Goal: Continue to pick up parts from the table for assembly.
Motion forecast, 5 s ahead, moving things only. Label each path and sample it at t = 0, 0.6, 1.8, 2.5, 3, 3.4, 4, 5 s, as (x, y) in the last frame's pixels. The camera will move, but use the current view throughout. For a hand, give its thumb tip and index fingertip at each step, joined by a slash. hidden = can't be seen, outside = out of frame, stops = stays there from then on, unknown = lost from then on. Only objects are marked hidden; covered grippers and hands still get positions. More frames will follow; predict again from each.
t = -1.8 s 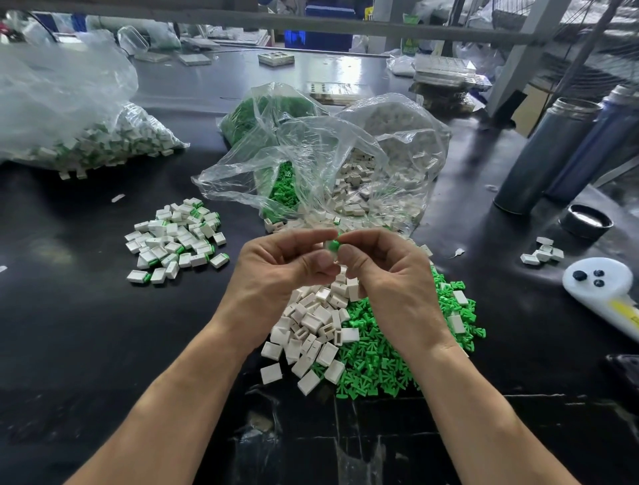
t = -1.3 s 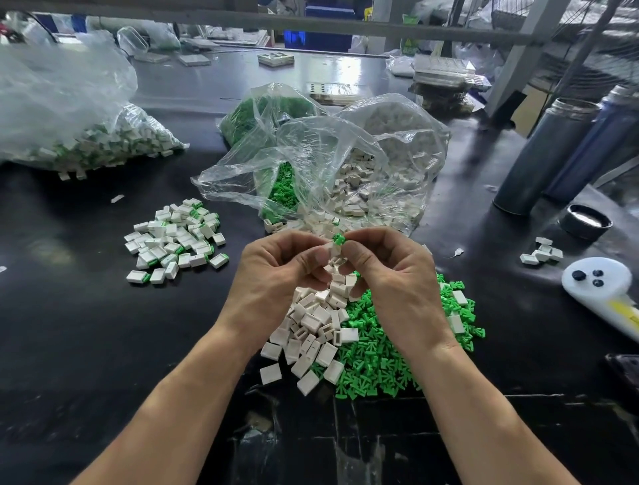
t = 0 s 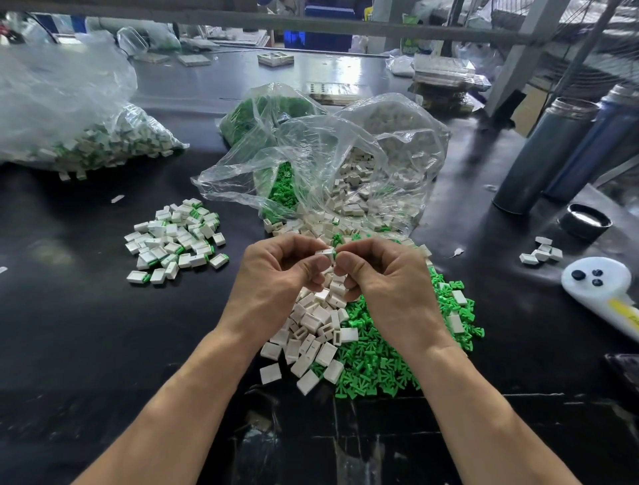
white plastic housing: (324, 253) (325, 258) (355, 257) (352, 256) (351, 251) (326, 248) (332, 246) (329, 256)
green plastic clip: (334, 252) (333, 257) (363, 253) (359, 252) (359, 248) (332, 245) (341, 243) (338, 254)
left hand: (326, 260)/(326, 253) (323, 263)/(325, 258) (362, 260)/(358, 252) (357, 259)/(356, 252) (357, 255)/(351, 249) (342, 250)/(335, 242) (341, 257)/(331, 237) (340, 261)/(338, 246)
right hand: (338, 258)/(335, 256) (338, 263)/(334, 261) (369, 233)/(327, 255) (367, 231)/(335, 270) (371, 220)/(337, 268) (336, 239)/(334, 249) (343, 250)/(338, 236) (343, 248)/(345, 251)

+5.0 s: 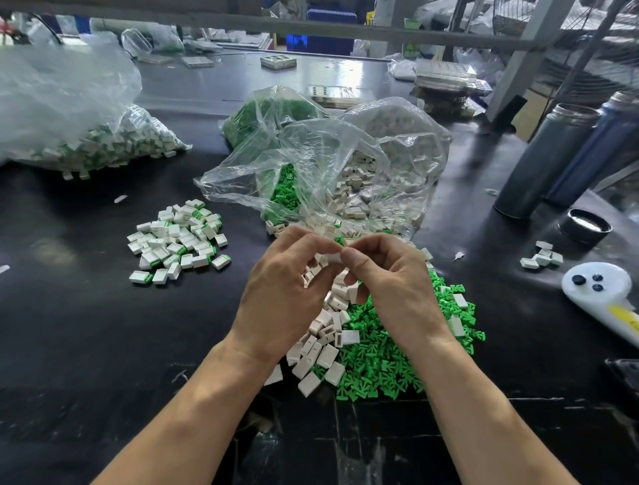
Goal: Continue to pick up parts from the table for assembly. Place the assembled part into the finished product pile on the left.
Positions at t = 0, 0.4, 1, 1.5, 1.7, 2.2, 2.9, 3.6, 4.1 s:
white plastic housing: (332, 258) (292, 250) (231, 257) hidden hidden hidden hidden hidden hidden
white plastic housing: hidden hidden hidden hidden hidden hidden (292, 282) (321, 246) (323, 247)
green plastic clip: hidden hidden hidden hidden hidden hidden (373, 249) (358, 241) (342, 244)
left hand: (343, 263)/(341, 248) (306, 256)/(301, 241) (230, 255)/(227, 251) (277, 266)/(277, 260) (283, 271)/(287, 266) (292, 272)/(290, 282) (292, 274)/(292, 280) (315, 253)/(317, 242) (329, 253)/(325, 246)
right hand: (345, 250)/(347, 254) (374, 236)/(366, 248) (386, 243)/(382, 254) (380, 263)/(374, 255) (371, 268)/(365, 256) (379, 254)/(373, 249) (376, 247)/(372, 240) (356, 248)/(359, 229) (344, 251)/(343, 231)

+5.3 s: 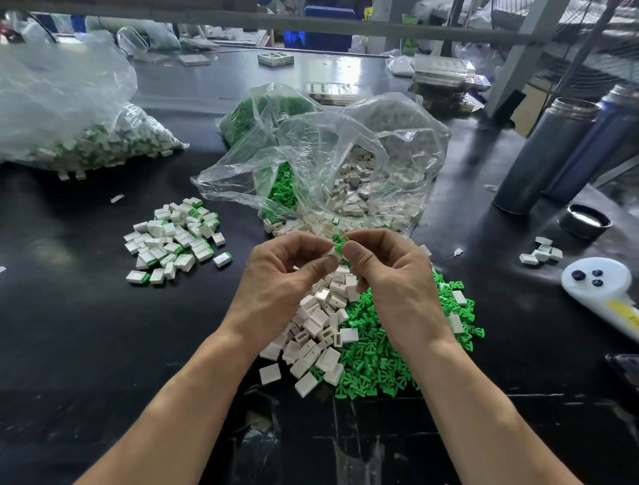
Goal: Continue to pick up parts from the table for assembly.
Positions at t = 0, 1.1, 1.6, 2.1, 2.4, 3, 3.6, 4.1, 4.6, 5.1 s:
white plastic housing: (332, 253) (327, 254) (324, 252) (325, 259) (324, 261) (328, 261) (333, 254) (346, 254) (354, 254) (353, 252)
green plastic clip: (339, 248) (333, 252) (333, 252) (332, 260) (331, 262) (335, 261) (341, 253) (356, 252) stops
left hand: (337, 262)/(335, 252) (331, 260)/(331, 250) (328, 257)/(326, 252) (326, 266)/(326, 258) (323, 269)/(325, 261) (327, 270)/(328, 263) (335, 263)/(336, 258) (349, 261)/(350, 251) (361, 256)/(358, 251) (358, 255)/(354, 249)
right hand: (345, 245)/(346, 242) (337, 254)/(337, 250) (337, 256)/(335, 252) (335, 264)/(332, 259) (334, 268)/(331, 262) (337, 269)/(334, 266) (342, 260)/(338, 255) (368, 217)/(331, 274) (373, 223)/(326, 251) (370, 221)/(331, 233)

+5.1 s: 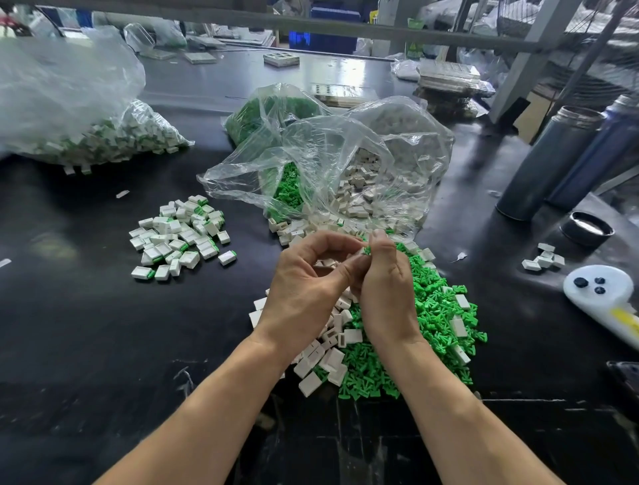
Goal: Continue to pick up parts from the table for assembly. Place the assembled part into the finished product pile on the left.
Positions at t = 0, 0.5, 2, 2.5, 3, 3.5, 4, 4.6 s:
white plastic housing: (359, 253) (358, 252) (253, 256) hidden hidden hidden hidden hidden
green plastic clip: (366, 250) (363, 249) (258, 256) hidden hidden hidden hidden hidden
white plastic housing: hidden hidden hidden hidden hidden hidden (303, 267) (326, 249)
green plastic clip: hidden hidden hidden hidden hidden hidden (382, 246) (350, 240)
left hand: (364, 256)/(360, 250) (363, 254)/(362, 249) (258, 253)/(254, 252) (245, 249)/(231, 237) (306, 262)/(296, 275) (293, 265)/(290, 273) (311, 261)/(301, 275) (326, 244)/(314, 244)
right hand: (376, 223)/(339, 234) (379, 226)/(332, 246) (388, 244)/(391, 261) (398, 262)/(396, 264) (390, 263)/(391, 266) (398, 243)/(401, 244) (385, 246)/(381, 239) (353, 249)/(355, 236)

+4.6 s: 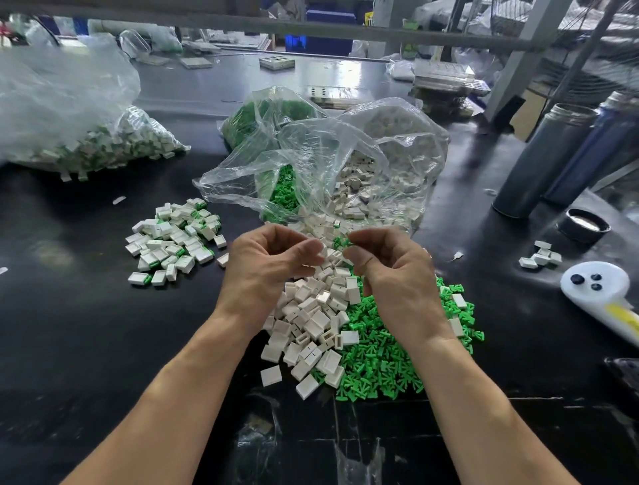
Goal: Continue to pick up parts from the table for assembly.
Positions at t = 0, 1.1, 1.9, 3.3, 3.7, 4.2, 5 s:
white plastic housing: (321, 251) (327, 250) (329, 249) (332, 264) (331, 247) (355, 255) (356, 253)
green plastic clip: (345, 242) (334, 247) (336, 245) (337, 263) (340, 246) (362, 254) (362, 250)
left hand: (321, 247)/(310, 246) (323, 250)/(322, 244) (326, 252)/(326, 243) (323, 270)/(333, 265) (331, 252)/(330, 247) (350, 259)/(351, 255) (359, 258)/(355, 253)
right hand: (348, 251)/(350, 237) (335, 256)/(336, 244) (340, 252)/(338, 253) (342, 269)/(337, 269) (368, 228)/(343, 251) (369, 223)/(332, 264) (368, 227)/(328, 258)

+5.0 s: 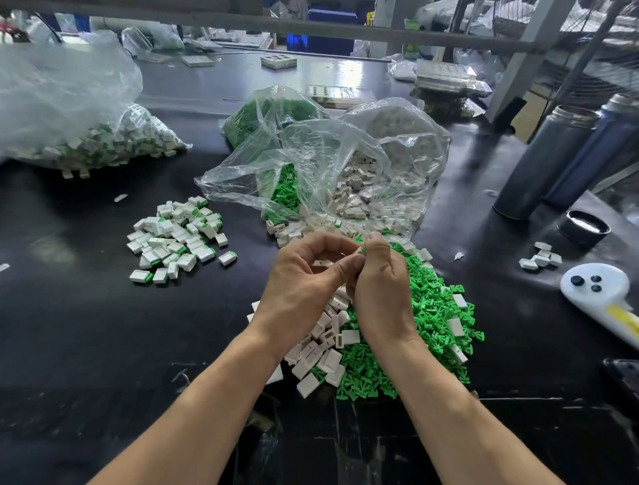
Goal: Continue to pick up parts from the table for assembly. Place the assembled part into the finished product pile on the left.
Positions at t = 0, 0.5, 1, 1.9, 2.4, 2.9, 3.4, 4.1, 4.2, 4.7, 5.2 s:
white plastic housing: (357, 252) (355, 252) (356, 252) (337, 250) (293, 247) (229, 253) hidden hidden hidden hidden hidden
green plastic clip: (363, 250) (360, 249) (361, 249) (345, 242) hidden hidden hidden hidden hidden hidden hidden
white plastic housing: hidden hidden hidden hidden hidden hidden hidden (296, 258) (296, 258) (314, 246) (317, 247)
green plastic clip: hidden hidden hidden hidden hidden hidden hidden hidden (382, 250) (359, 244) (349, 249)
left hand: (361, 257)/(357, 252) (358, 257)/(353, 252) (359, 258)/(355, 253) (345, 261)/(343, 244) (297, 250)/(292, 234) (231, 251)/(227, 244) (284, 253)/(282, 250) (301, 262)/(294, 255) (302, 260)/(294, 255) (321, 254)/(317, 237) (323, 250)/(321, 238)
right hand: (370, 227)/(330, 257) (373, 229)/(328, 253) (372, 230)/(330, 257) (351, 241)/(345, 249) (365, 240)/(364, 256) (396, 246)/(398, 260) (396, 265)/(398, 269) (388, 250)/(387, 257) (381, 246)/(381, 253) (362, 251)/(360, 236) (351, 254)/(350, 245)

